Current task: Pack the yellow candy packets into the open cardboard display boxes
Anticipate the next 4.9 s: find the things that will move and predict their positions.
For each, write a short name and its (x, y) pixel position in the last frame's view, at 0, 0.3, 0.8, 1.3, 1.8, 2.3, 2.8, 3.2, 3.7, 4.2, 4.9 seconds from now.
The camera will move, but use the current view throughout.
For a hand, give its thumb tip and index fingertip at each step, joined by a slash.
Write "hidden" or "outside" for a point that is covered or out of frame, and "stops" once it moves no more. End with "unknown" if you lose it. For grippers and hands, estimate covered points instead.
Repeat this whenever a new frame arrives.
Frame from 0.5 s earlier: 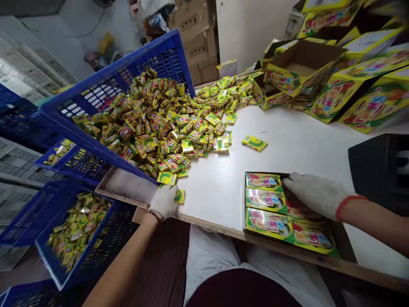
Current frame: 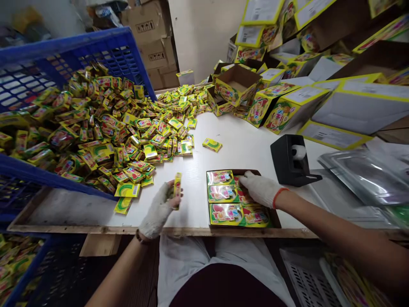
yellow candy packet: (177, 188) (223, 180) (257, 178) (247, 196) (247, 197) hidden hidden hidden hidden hidden hidden
yellow candy packet: (127, 190) (127, 190) (127, 190) (133, 189) (174, 180) (248, 183) (255, 172) (253, 190) (245, 194) (245, 194) hidden
yellow candy packet: hidden hidden hidden hidden hidden hidden hidden hidden hidden (146, 172) (243, 179)
left hand: (181, 196)/(178, 183) (215, 172)/(234, 176) (255, 185)/(256, 190) (130, 191)/(132, 187) (168, 182)/(170, 181) (240, 185)/(241, 186) (250, 208)/(245, 193) (248, 190)/(250, 183) (162, 179)/(162, 170) (148, 163)/(151, 159) (230, 182)/(227, 168)
right hand: (252, 190)/(244, 186) (249, 165)/(241, 152) (256, 179)/(247, 180) (257, 209)/(254, 211) (260, 213)/(249, 202) (249, 190)/(239, 186) (256, 178)/(249, 158) (259, 185)/(251, 181) unknown

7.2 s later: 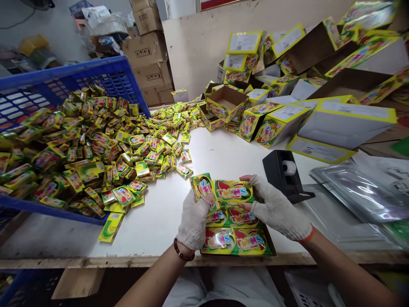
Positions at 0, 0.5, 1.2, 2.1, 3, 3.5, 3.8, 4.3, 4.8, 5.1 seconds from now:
yellow candy packet: (233, 190) (241, 217) hidden (251, 221) hidden hidden hidden hidden hidden hidden
yellow candy packet: (204, 191) (211, 216) (252, 212) (227, 282) (245, 227) (237, 220) (250, 218) (246, 235) (243, 240) (242, 239)
left hand: (217, 193)/(213, 188) (222, 216)/(218, 206) (253, 227)/(236, 197) (239, 290)/(242, 300) (249, 233)/(234, 216) (232, 207)/(231, 208) (233, 198)/(236, 201) (220, 213)/(213, 195) (218, 211)/(211, 195) (216, 211)/(210, 194)
right hand: (240, 201)/(239, 182) (255, 226)/(240, 205) (243, 226)/(251, 205) (260, 280)/(239, 279) (250, 224)/(244, 222) (237, 227)/(229, 205) (247, 219)/(236, 195) (251, 231)/(245, 233) (240, 220)/(234, 218) (234, 225)/(227, 220)

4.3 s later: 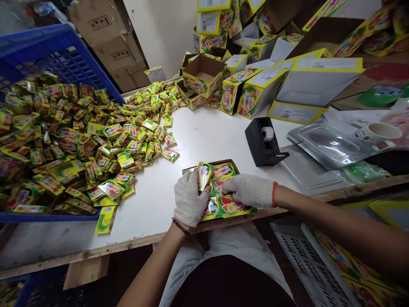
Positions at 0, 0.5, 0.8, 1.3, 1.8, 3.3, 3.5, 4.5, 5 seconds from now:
yellow candy packet: (204, 176) (203, 178) (202, 177) (204, 188) (198, 189) hidden hidden hidden hidden
yellow candy packet: hidden hidden hidden hidden (110, 198) (232, 149) stops
left hand: (206, 187)/(198, 172) (203, 186)/(196, 172) (202, 186)/(194, 171) (199, 187)/(188, 165) (112, 191)/(111, 190) (216, 179)/(214, 163) (220, 185)/(215, 168) (216, 182)/(213, 170) (216, 182)/(214, 168)
right hand: (234, 196)/(230, 199) (225, 189)/(219, 189) (220, 195)/(214, 192) (225, 170)/(223, 172) (222, 182)/(219, 175) (217, 168)/(217, 160) (214, 168)/(215, 164) (299, 181)/(299, 182) (297, 180)/(295, 183)

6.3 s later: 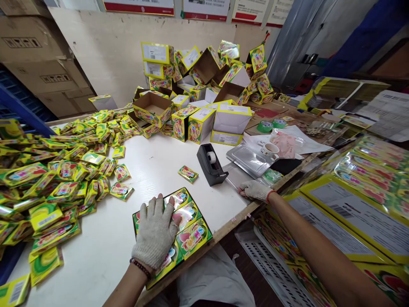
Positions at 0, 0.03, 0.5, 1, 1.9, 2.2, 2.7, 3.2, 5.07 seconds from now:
clear plastic lid: (243, 179) (243, 179) (244, 180) (253, 176) (172, 233) stops
left hand: (174, 215)/(171, 200) (174, 215)/(171, 200) (175, 214)/(171, 200) (174, 205)/(167, 182) (138, 212)/(143, 216) (182, 209)/(182, 196) (202, 215)/(194, 195) (201, 216)/(194, 195) (181, 268)/(192, 240)
right hand: (241, 195)/(239, 196) (241, 195)/(239, 196) (241, 197)/(240, 196) (287, 185)/(283, 186) (182, 191)/(178, 191) (189, 204)/(183, 190) (212, 227)/(207, 220) (219, 169)/(220, 173) (222, 180)/(221, 182)

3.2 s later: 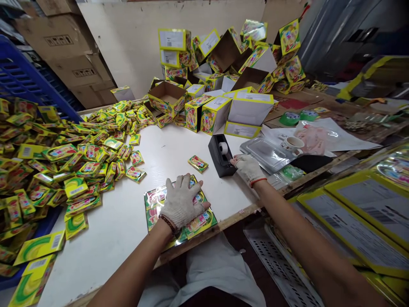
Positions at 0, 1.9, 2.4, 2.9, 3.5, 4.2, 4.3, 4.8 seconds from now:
open cardboard candy display box: (180, 211) (178, 210) (177, 188) (176, 190) (173, 192) (176, 190) (176, 191) (168, 200)
clear plastic lid: (180, 211) (179, 210) (177, 186) (176, 188) (175, 190) (177, 188) (177, 189) (169, 198)
left hand: (208, 203)/(202, 183) (185, 246)/(197, 224) (183, 215)/(192, 200) (177, 217)/(184, 215) (176, 219)/(183, 205) (185, 207)/(182, 203) (177, 197)/(172, 190) (165, 240)/(172, 225)
right hand: (230, 160)/(231, 164) (232, 170)/(232, 173) (236, 166)/(237, 169) unknown

